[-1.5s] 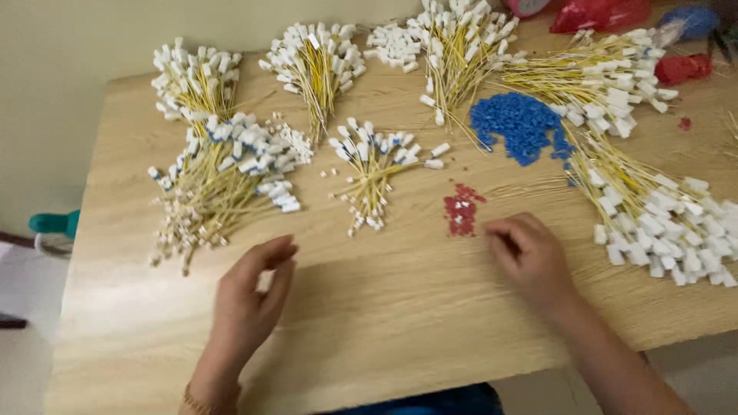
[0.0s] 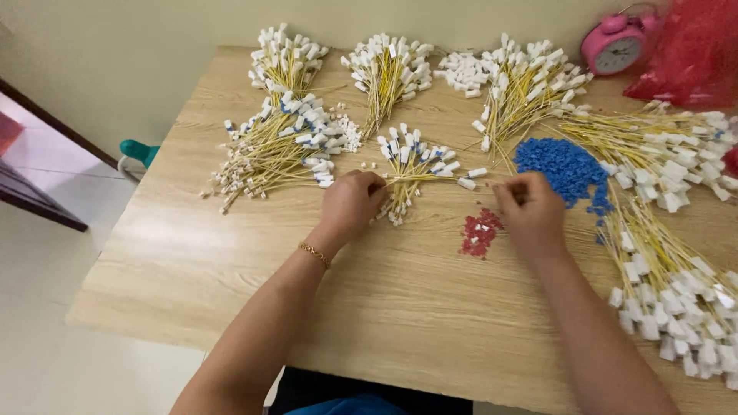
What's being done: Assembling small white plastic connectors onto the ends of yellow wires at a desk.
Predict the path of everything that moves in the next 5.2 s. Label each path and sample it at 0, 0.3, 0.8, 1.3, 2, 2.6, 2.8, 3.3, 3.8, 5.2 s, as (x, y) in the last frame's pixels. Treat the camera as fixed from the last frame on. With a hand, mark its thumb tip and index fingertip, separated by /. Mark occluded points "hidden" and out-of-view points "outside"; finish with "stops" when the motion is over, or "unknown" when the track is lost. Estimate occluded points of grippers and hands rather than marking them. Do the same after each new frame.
left hand: (387, 191)/(381, 185) (385, 175)/(384, 168) (381, 190)/(387, 187) (394, 204)/(396, 190) (391, 204)/(395, 184) (387, 202)/(395, 183) (387, 202)/(393, 182) (392, 206)/(398, 189) (390, 204)/(396, 180) (371, 184)/(373, 171)
right hand: (498, 188)/(508, 189) (468, 191)/(464, 189) (405, 203)/(404, 192) (407, 207)/(405, 197) (402, 213)/(402, 205) (402, 213)/(402, 205) (402, 212)/(403, 203) (402, 216)/(402, 206) (409, 215)/(405, 205) (489, 186)/(496, 180)

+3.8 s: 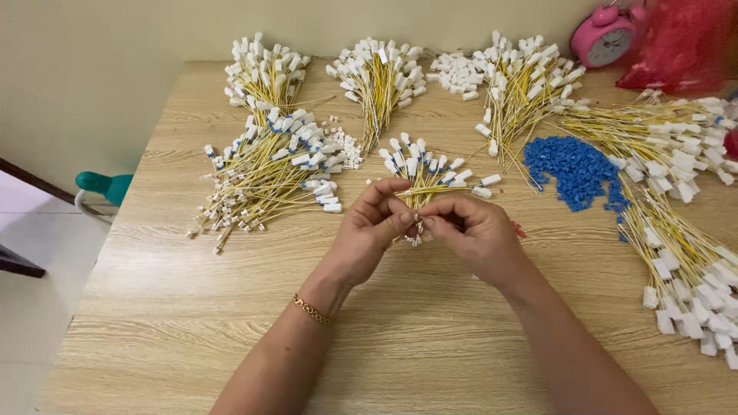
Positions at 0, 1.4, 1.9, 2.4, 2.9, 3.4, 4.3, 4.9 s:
yellow wire with white and blue connector: hidden (442, 181) (442, 181) (451, 182) (435, 182) (423, 204) (423, 209) (436, 195)
left hand: (409, 215)/(411, 188) (380, 193)/(380, 179) (400, 191)/(396, 178) (421, 187)/(417, 182) (403, 180)/(409, 176) (413, 207)/(412, 189) (414, 212)/(414, 184) (398, 188)/(403, 171)
right hand: (429, 223)/(423, 214) (497, 183)/(503, 176) (521, 172)/(523, 172) (520, 165)/(517, 158) (478, 180)/(476, 174) (428, 208)/(427, 200) (430, 217)/(427, 209) (490, 172)/(489, 161)

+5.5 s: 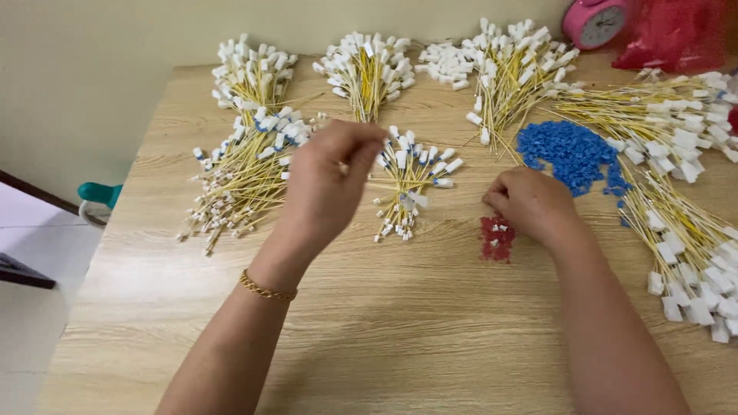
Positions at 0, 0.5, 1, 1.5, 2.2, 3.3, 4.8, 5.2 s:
yellow wire with white and blue connector: (401, 175) (398, 199) (398, 199) (398, 199) hidden hidden hidden hidden
left hand: (378, 145)/(381, 134) (339, 144)/(345, 133) (232, 183)/(230, 171) (363, 173)/(363, 175) (410, 214)/(413, 205) (407, 216)/(406, 194) (306, 192)/(306, 177) (361, 193)/(358, 192)
right hand: (487, 200)/(494, 202) (495, 186)/(499, 180) (491, 175)/(493, 165) (485, 177)/(486, 169) (425, 213)/(424, 203) (420, 221)/(417, 213) (491, 206)/(500, 206) (500, 190)/(507, 184)

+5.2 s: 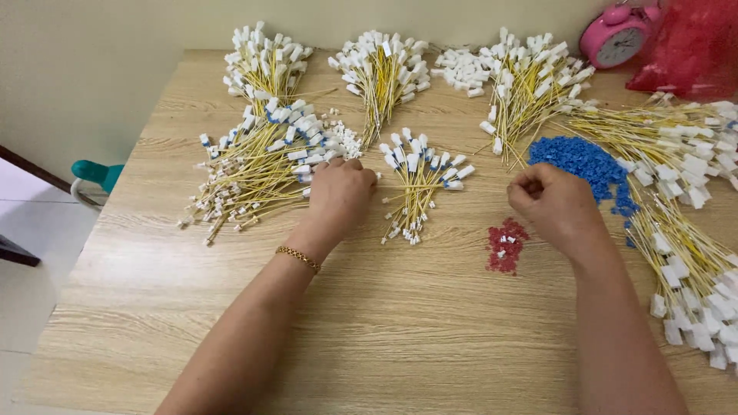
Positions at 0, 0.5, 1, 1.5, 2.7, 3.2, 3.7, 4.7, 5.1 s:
left hand: (372, 186)/(368, 185) (408, 191)/(412, 186) (409, 198)/(420, 205) (420, 208)/(428, 209) (418, 207)/(427, 213) (419, 197)/(426, 200) (221, 167)/(209, 153) (392, 182)/(390, 177) (386, 184)/(387, 178)
right hand: (513, 194)/(520, 188) (452, 210)/(447, 198) (438, 213)/(437, 203) (443, 210)/(444, 201) (439, 220)/(435, 209) (447, 205)/(441, 194) (512, 209)/(517, 207) (508, 207)/(515, 204) (512, 203)/(515, 201)

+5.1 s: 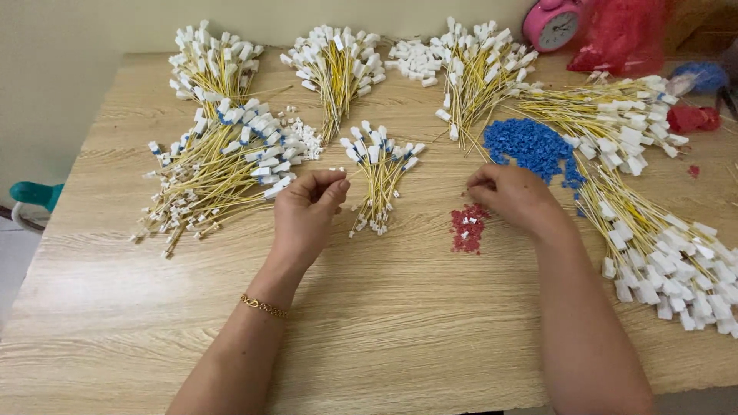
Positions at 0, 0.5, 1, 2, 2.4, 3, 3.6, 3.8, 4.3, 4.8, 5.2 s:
left hand: (344, 184)/(345, 178) (357, 189)/(361, 180) (360, 189)/(364, 179) (381, 207)/(378, 185) (386, 212)/(385, 187) (380, 214)/(378, 180) (265, 165)/(259, 138) (155, 167)/(152, 158) (303, 201)/(301, 188) (385, 218)/(364, 211) (356, 193)/(344, 193)
right hand: (469, 192)/(472, 190) (468, 184)/(473, 184) (460, 194)/(465, 192) (401, 207)/(397, 196) (395, 212)/(392, 202) (397, 219)/(388, 208) (455, 176)/(453, 166) (483, 186)/(488, 181) (467, 186)/(473, 187) (471, 168)/(472, 159) (457, 165)/(453, 158)

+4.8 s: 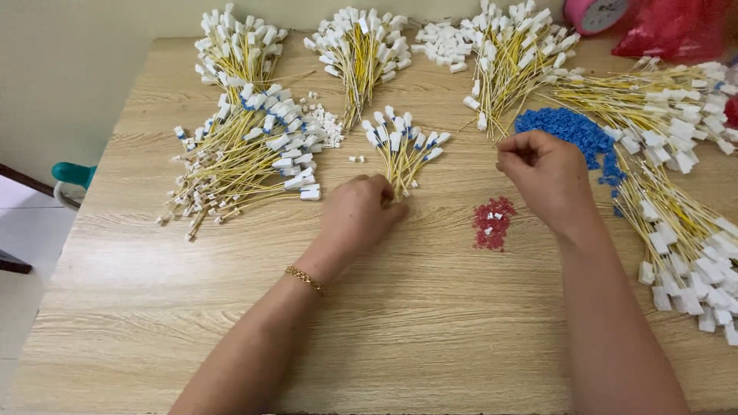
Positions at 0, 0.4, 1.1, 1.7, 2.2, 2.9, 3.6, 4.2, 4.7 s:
yellow wire with white connectors at both ends: hidden hidden (411, 204) (413, 208) (484, 277) (463, 246) (463, 246) (463, 246) (448, 234)
left hand: (408, 209)/(386, 201) (378, 182)/(366, 182) (397, 207)/(395, 186) (397, 210)/(395, 188) (399, 216)/(400, 187) (206, 156)/(205, 152) (342, 218)/(331, 217) (369, 220)/(360, 206) (488, 294)/(482, 285)
right hand: (501, 159)/(503, 150) (485, 156)/(482, 149) (408, 206)/(407, 196) (406, 213)/(405, 204) (411, 214)/(403, 206) (495, 191)/(500, 188) (497, 161)/(502, 157) (484, 156)/(480, 148) (477, 154)/(476, 145)

